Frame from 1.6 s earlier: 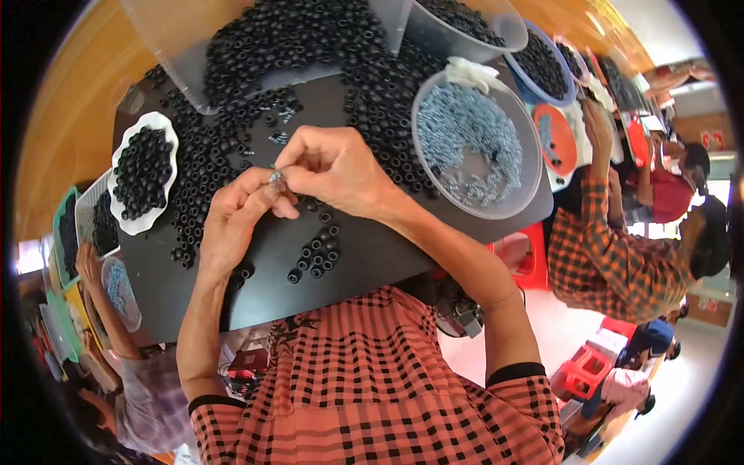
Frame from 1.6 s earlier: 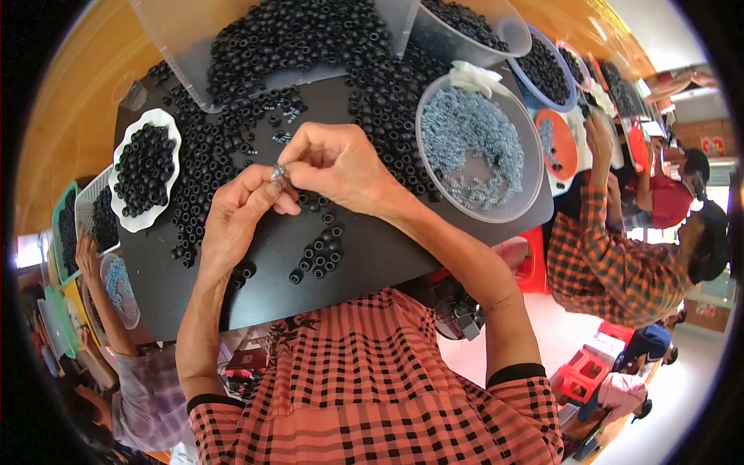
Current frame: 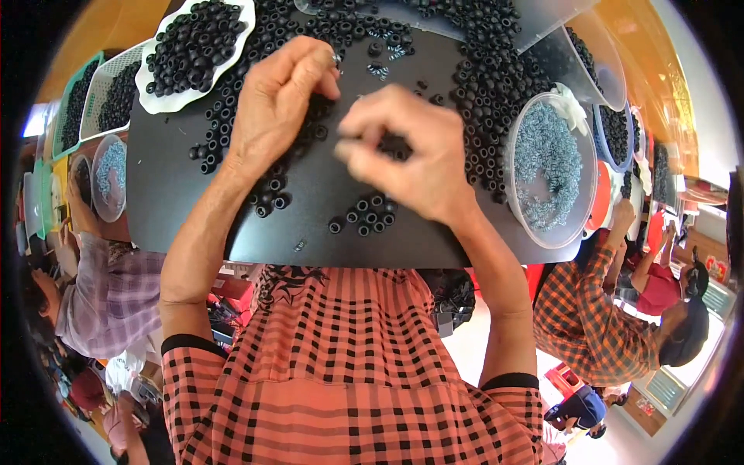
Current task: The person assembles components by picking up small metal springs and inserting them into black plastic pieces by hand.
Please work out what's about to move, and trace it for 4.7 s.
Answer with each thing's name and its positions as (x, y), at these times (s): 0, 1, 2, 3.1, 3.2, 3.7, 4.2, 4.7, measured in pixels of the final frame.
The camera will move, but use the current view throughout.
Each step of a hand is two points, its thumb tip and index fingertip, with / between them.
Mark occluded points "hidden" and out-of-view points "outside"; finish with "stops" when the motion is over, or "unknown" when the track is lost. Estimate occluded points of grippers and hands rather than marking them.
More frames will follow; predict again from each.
small tangled blue metal springs: (337, 59) (333, 63) (373, 90) (357, 95) (354, 93) (340, 104) (350, 92) (355, 91)
left hand: (326, 52)/(335, 69) (319, 66)/(330, 61) (361, 103)/(367, 85) (345, 91)/(350, 101) (345, 100)/(349, 94) (336, 82)/(337, 111) (334, 96)/(339, 79) (340, 105)/(352, 79)
right hand: (345, 149)/(352, 135) (361, 89)/(358, 73) (386, 94)/(383, 83) (363, 102)/(363, 98) (364, 100)/(365, 95) (359, 106)/(364, 99) (374, 88)/(382, 82) (366, 98)/(369, 90)

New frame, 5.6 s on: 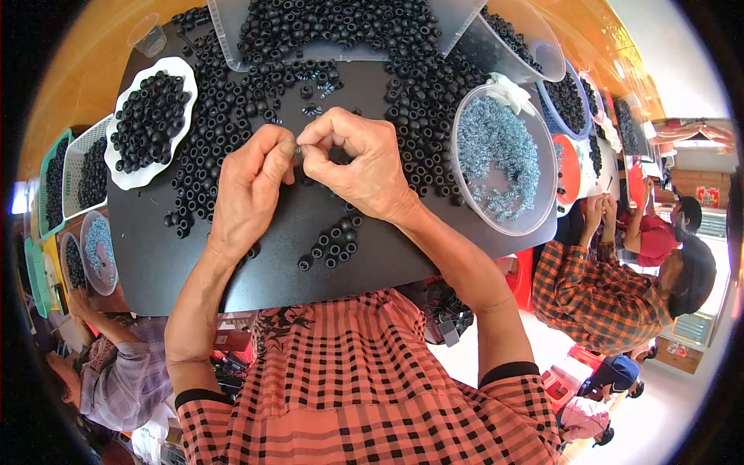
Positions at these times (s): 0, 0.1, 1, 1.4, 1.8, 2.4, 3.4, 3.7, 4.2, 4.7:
left hand: (290, 150)/(290, 149) (288, 146)/(293, 150) (286, 161)/(293, 140) (294, 167)/(298, 154) (289, 159)/(293, 140) (294, 162)/(295, 152) (288, 148)/(296, 164) (289, 163)/(293, 137) (286, 162)/(294, 137) (295, 157)/(291, 159)

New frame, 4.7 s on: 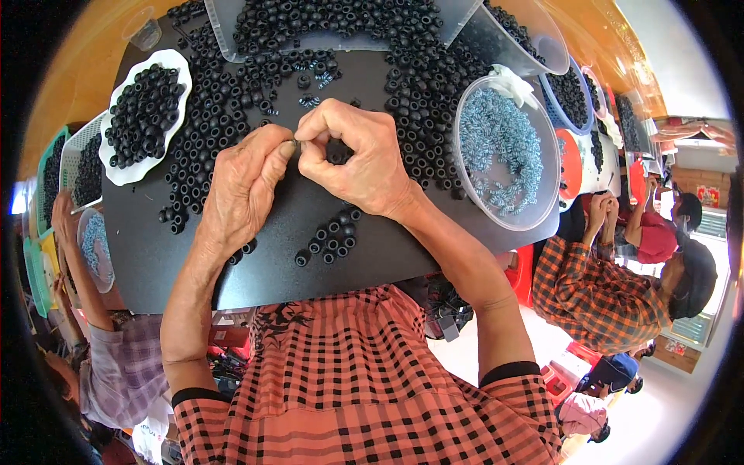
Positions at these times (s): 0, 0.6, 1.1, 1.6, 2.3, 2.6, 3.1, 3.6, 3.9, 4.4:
left hand: (291, 148)/(287, 151) (288, 153)/(289, 129) (287, 153)/(288, 132) (287, 155)/(289, 135) (289, 151)/(292, 134) (289, 149)/(291, 142) (289, 154)/(291, 129) (276, 134)/(284, 170) (283, 154)/(289, 127) (279, 152)/(283, 131)
right hand: (309, 143)/(312, 138) (306, 144)/(304, 136) (303, 142)/(301, 136) (304, 143)/(301, 139) (305, 145)/(305, 141) (303, 147)/(308, 140) (305, 146)/(307, 138) (302, 152)/(305, 147) (304, 147)/(304, 141) (302, 143)/(297, 138)

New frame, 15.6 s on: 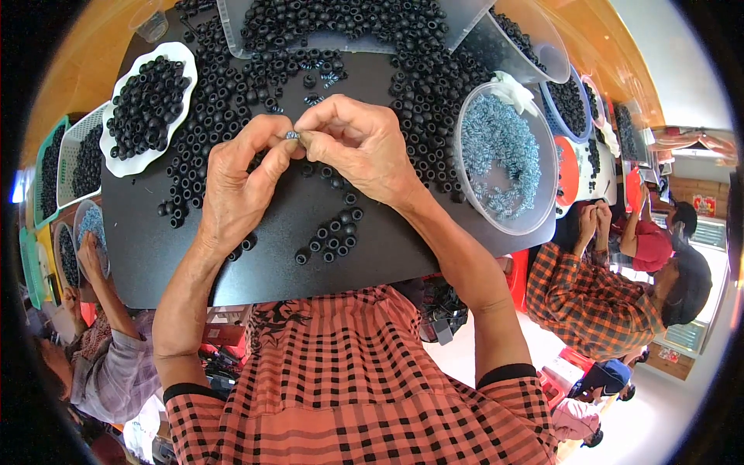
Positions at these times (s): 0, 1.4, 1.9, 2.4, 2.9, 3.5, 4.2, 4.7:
small tangled blue metal springs: (292, 135) (295, 140) (300, 140) (297, 139) (296, 138) (302, 149) (301, 143) (306, 133)
left hand: (292, 148)/(294, 135) (287, 151)/(291, 139) (295, 149)/(297, 137) (289, 137)/(296, 150) (291, 150)/(294, 127) (293, 144)/(290, 168) (297, 153)/(298, 144) (293, 140)/(304, 145)

